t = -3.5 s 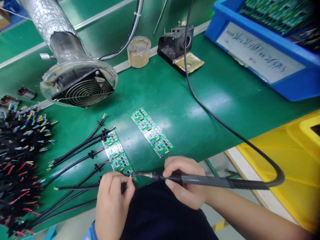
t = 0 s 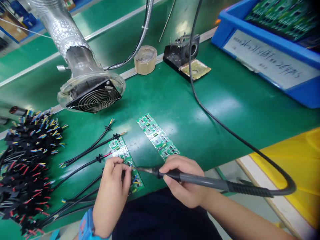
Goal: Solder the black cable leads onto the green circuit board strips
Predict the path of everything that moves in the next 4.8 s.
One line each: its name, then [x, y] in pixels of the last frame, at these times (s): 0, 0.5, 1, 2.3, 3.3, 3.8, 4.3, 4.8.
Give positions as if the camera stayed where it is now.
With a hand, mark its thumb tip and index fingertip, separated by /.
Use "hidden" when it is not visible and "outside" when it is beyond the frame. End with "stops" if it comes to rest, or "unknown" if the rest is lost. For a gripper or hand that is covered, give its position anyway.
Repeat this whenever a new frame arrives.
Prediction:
grey soldering iron: [198, 180] [198, 178] [196, 180] [196, 172] [185, 160] [180, 155] [181, 155] [181, 157]
black cable with yellow and blue leads: [90, 186] [90, 186] [90, 186] [89, 188] [96, 187] stops
black cable with yellow and blue leads: [94, 148] [94, 148] [94, 148] [94, 148] [84, 159] [75, 174] [88, 165] [89, 164]
left hand: [128, 169]/[130, 168] [128, 169]/[130, 169] [129, 167]/[129, 170] [129, 163]/[130, 168] [120, 139]/[121, 140] [117, 154]/[119, 157] [123, 155]/[124, 160] [123, 155]/[124, 160]
right hand: [167, 174]/[162, 176] [168, 172]/[163, 172] [166, 172]/[161, 173] [168, 166]/[163, 165] unknown

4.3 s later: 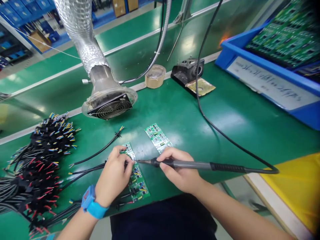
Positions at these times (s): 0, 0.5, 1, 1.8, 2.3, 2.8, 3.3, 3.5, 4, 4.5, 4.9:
grey soldering iron: [189, 165] [189, 166] [194, 164] [189, 165] [192, 162] [186, 163] [192, 160] [194, 161] [189, 151] [181, 149] [178, 152]
black cable with yellow and blue leads: [99, 167] [99, 166] [101, 165] [100, 166] [100, 166] [99, 168] [98, 168] [98, 167] [106, 162] [106, 162] hidden
black cable with yellow and blue leads: [99, 151] [99, 151] [99, 151] [99, 151] [99, 151] [99, 151] [99, 151] [99, 151] [99, 148] [95, 144] [94, 156]
left hand: [132, 161]/[132, 165] [132, 160]/[132, 165] [132, 160]/[131, 165] [132, 157]/[132, 163] [131, 157]/[132, 162] [130, 156]/[132, 161] [130, 155]/[130, 162] [129, 154]/[129, 161] [120, 132]/[118, 132] [121, 128]/[119, 133] [128, 147]/[126, 149]
right hand: [162, 162]/[160, 164] [162, 164]/[160, 164] [165, 160]/[162, 161] [161, 162]/[159, 162] [164, 159]/[161, 159] [160, 159]/[156, 158] [165, 155]/[162, 153] [167, 153]/[164, 151] [163, 143]/[161, 137] [159, 141]/[156, 138] [156, 149]/[154, 148]

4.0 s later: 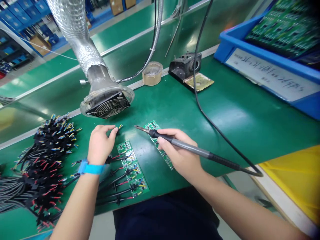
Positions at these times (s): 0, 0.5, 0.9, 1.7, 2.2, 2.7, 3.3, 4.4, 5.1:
grey soldering iron: [185, 146] [177, 145] [175, 148] [173, 149] [175, 148] [172, 150] [175, 146] [172, 146] [183, 141]
black cable with yellow and blue leads: [99, 147] [95, 143] [94, 155] [97, 155] [98, 155] [98, 156] [97, 156] [95, 159] [91, 162]
left hand: [118, 131]/[117, 131] [119, 127]/[117, 132] [126, 145]/[125, 147] [127, 147]/[126, 149] [127, 146]/[127, 149] [126, 146]/[126, 148] [126, 145]/[126, 149] [126, 142]/[125, 146] [127, 150]/[122, 139]
right hand: [159, 139]/[158, 134] [155, 138]/[153, 134] [153, 145]/[151, 145] [151, 148]/[148, 148] [153, 147]/[150, 146] [151, 148]/[147, 146] [153, 145]/[150, 142] [151, 144]/[147, 140] [162, 134]/[161, 128]

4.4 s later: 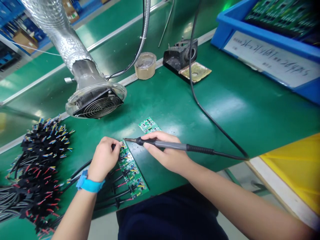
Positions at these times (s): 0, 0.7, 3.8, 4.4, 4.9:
grey soldering iron: [169, 145] [180, 139] [199, 158] [156, 177] [221, 235]
green circuit board strip: [131, 168] [129, 171] outside hidden hidden
green circuit board strip: [151, 128] [151, 128] [151, 128] [141, 150] [146, 150]
black cable with yellow and blue leads: [91, 162] [85, 166] hidden hidden hidden
black cable with red leads: hidden hidden outside [64, 186] [72, 180]
black cable with red leads: hidden hidden [18, 203] [79, 172] [84, 168]
black cable with red leads: hidden hidden [17, 204] [79, 172] [84, 167]
black cable with red leads: hidden hidden [12, 207] [76, 173] [83, 169]
left hand: [121, 143]/[120, 146] [123, 151]/[117, 139] outside/[5, 202] [113, 177]/[117, 168] [130, 171]/[131, 165]
right hand: [147, 143]/[142, 140] [158, 132]/[156, 127] [174, 148]/[171, 143] [149, 166]/[144, 161] [193, 209]/[186, 207]

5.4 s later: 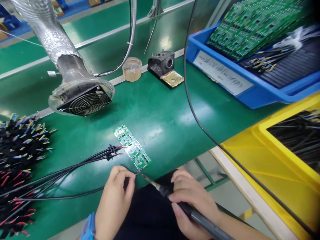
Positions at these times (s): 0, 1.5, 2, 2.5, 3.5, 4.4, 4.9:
grey soldering iron: [193, 213] [186, 209] [195, 183] [197, 195] [177, 195] [172, 193] [179, 176]
black cable with red leads: [65, 170] [65, 170] [65, 170] [65, 172] [76, 182] stops
left hand: [133, 176]/[136, 177] [135, 177]/[137, 177] [135, 173]/[136, 177] [119, 161]/[118, 155] [128, 163]/[129, 163] [127, 161]/[130, 163] [128, 164]/[131, 166]
right hand: [177, 202]/[171, 203] [169, 196]/[162, 194] [168, 173]/[169, 171] [171, 185]/[173, 184] [155, 180]/[152, 181] [152, 180]/[148, 178] [155, 164]/[156, 161]

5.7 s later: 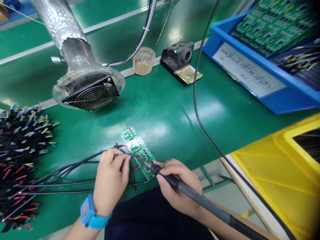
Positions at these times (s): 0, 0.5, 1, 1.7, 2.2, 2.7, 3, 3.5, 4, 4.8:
grey soldering iron: [190, 192] [186, 191] [180, 193] [191, 186] [186, 180] [171, 178] [166, 179] [172, 178] [171, 179] [175, 190]
black cable with red leads: [71, 167] [71, 167] [71, 167] [71, 167] [69, 170] [72, 176] [72, 175] [73, 175] [71, 175] [67, 176]
left hand: [128, 159]/[130, 158] [128, 158]/[129, 157] [128, 158]/[130, 159] [126, 158]/[129, 156] [122, 147]/[123, 145] [119, 143]/[119, 144] [119, 143]/[119, 145] [120, 144]/[120, 145] [121, 146]/[123, 144] [118, 150]/[120, 148]
right hand: [160, 174]/[161, 174] [157, 172]/[158, 172] [153, 173]/[153, 172] [162, 168]/[163, 168] [156, 162]/[157, 161] [143, 159]/[142, 158] [141, 160]/[140, 157] [146, 159]/[146, 158] [144, 161]/[144, 159] [147, 168]/[147, 167]

